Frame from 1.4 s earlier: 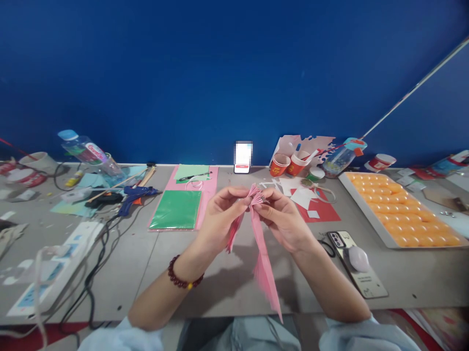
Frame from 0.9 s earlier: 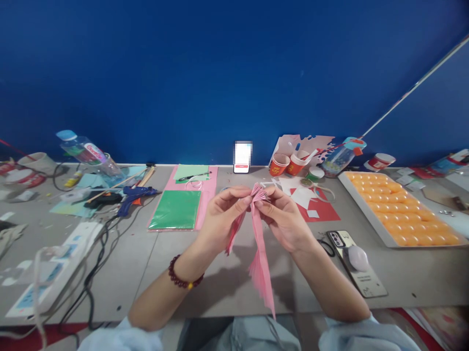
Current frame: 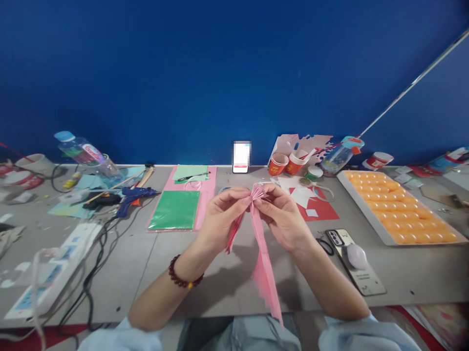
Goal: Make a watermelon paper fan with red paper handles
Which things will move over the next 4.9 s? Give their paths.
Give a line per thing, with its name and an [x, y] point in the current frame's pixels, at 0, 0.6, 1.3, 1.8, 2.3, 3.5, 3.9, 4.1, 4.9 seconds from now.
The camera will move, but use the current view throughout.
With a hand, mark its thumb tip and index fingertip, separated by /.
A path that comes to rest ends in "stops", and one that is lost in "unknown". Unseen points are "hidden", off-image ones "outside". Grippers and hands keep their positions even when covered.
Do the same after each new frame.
pleated watermelon paper fan: [254, 204] [254, 207] [255, 207] [251, 208] [253, 208] [244, 207] [245, 207] [245, 205] [245, 201]
left hand: [251, 200]/[247, 197] [252, 204]/[247, 201] [252, 204]/[251, 198] [250, 205]/[251, 199] [252, 209]/[251, 200] [243, 193]/[234, 183] [242, 192]/[233, 183] [241, 190]/[230, 181] [246, 194]/[241, 188]
right hand: [256, 200]/[263, 198] [256, 203]/[263, 199] [258, 204]/[259, 195] [255, 207]/[254, 198] [256, 200]/[257, 191] [252, 205]/[245, 198] [252, 206]/[243, 198] [248, 209]/[240, 195] [252, 211]/[243, 192]

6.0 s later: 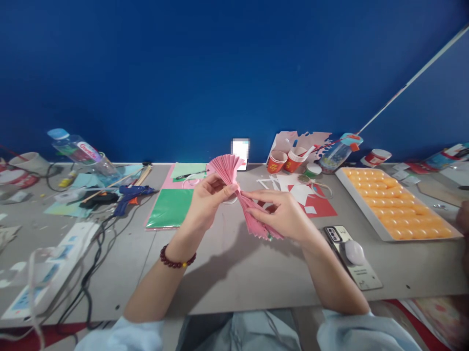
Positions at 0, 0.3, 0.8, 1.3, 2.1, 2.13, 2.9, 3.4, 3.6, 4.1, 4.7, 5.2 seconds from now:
pleated watermelon paper fan: [240, 194] [239, 193] [243, 192] [241, 190] [237, 188] [237, 188] [236, 187] [231, 185] [230, 184] [226, 181] [224, 177] [221, 183]
left hand: [238, 186]/[233, 180] [239, 185]/[233, 180] [248, 192]/[245, 190] [243, 190]/[242, 188] [238, 185]/[236, 183] [238, 184]/[236, 183] [243, 190]/[241, 182] [235, 184]/[233, 178] [234, 182]/[231, 176] [229, 180]/[226, 171] [232, 180]/[231, 180] [238, 190]/[239, 185]
right hand: [250, 209]/[241, 193] [249, 207]/[241, 193] [252, 204]/[246, 190] [261, 206]/[246, 193] [252, 208]/[242, 194] [251, 209]/[242, 193] [253, 203]/[245, 190] [254, 204]/[242, 188] [250, 212]/[241, 188] [255, 206]/[240, 187] [244, 206]/[240, 185] [255, 194]/[251, 189]

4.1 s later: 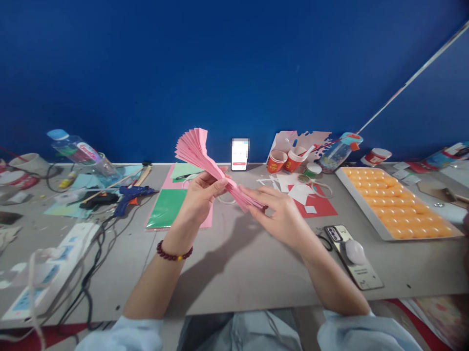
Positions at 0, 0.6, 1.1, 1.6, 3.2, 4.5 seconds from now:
pleated watermelon paper fan: [226, 181] [223, 177] [220, 183] [220, 184] [248, 192] [258, 200]
left hand: [228, 180]/[225, 171] [231, 180]/[230, 180] [237, 189]/[238, 185] [235, 190]/[238, 186] [253, 198]/[258, 198] [255, 207]/[264, 210]
right hand: [254, 206]/[239, 187] [243, 205]/[239, 184] [254, 194]/[250, 189] [250, 200]/[247, 187] [255, 185]/[252, 182] unknown

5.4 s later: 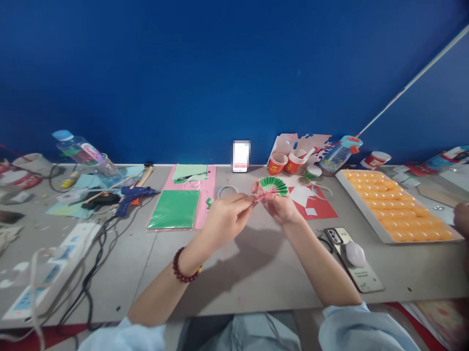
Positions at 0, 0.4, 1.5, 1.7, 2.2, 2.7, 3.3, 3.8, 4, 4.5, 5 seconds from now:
pleated watermelon paper fan: [262, 194] [255, 202] [246, 187] [245, 185] [245, 186] [249, 187] [257, 187] [258, 193] [259, 194] [257, 197] [252, 203]
left hand: [251, 205]/[258, 205] [254, 205]/[259, 200] [242, 189]/[238, 186] [239, 185]/[236, 182] [242, 186]/[241, 181] [246, 192]/[243, 183] [246, 198]/[253, 196] [251, 201]/[254, 199] [248, 203]/[253, 200] [244, 207]/[248, 202] [235, 204]/[239, 195]
right hand: [267, 195]/[261, 197] [267, 182]/[258, 184] [269, 174]/[268, 177] [268, 175]/[268, 176] [250, 190]/[248, 186] [250, 192]/[250, 189] [257, 193]/[252, 191] [261, 195]/[256, 194] [263, 195]/[257, 197] [259, 201]/[253, 202] [256, 209]/[249, 206]

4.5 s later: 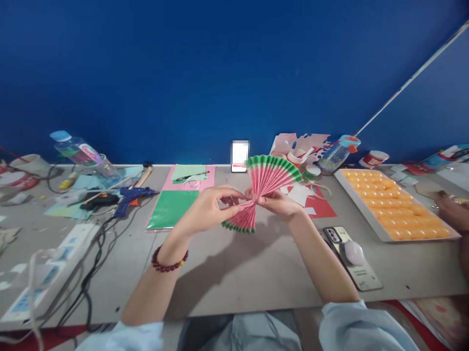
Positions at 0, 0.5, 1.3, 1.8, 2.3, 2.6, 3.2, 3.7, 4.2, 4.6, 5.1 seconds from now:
pleated watermelon paper fan: [256, 197] [250, 203] [250, 203] [263, 183] [254, 193] [247, 193] [243, 194] [241, 196] [241, 188] [243, 182] [242, 182]
left hand: [243, 207]/[247, 202] [233, 204]/[237, 195] [232, 187]/[231, 183] [249, 210]/[249, 207] [235, 193]/[234, 187] [236, 193]/[234, 183] [232, 189]/[233, 180] [228, 180]/[227, 176] [225, 177]/[224, 178] stops
right hand: [258, 201]/[252, 201] [255, 209]/[248, 205] [256, 204]/[249, 205] [264, 179]/[259, 184] [261, 194]/[259, 200] [256, 195]/[253, 204] [251, 197]/[250, 206] [249, 199]/[249, 209] [250, 190]/[246, 194] [253, 184]/[249, 188] [252, 188]/[249, 185]

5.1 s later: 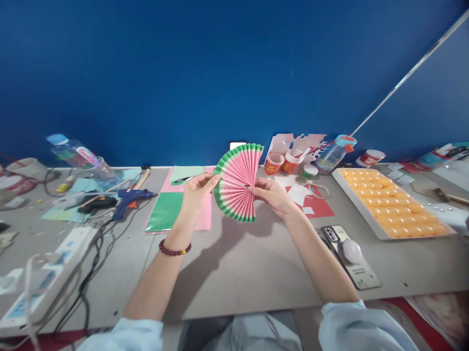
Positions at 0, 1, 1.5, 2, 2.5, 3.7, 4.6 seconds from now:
pleated watermelon paper fan: [240, 182] [245, 180] [244, 175] [248, 170] [248, 170] [247, 171] [242, 173]
right hand: [249, 188]/[246, 186] [254, 186]/[252, 180] [255, 182]/[252, 181] [258, 177]/[255, 173] stops

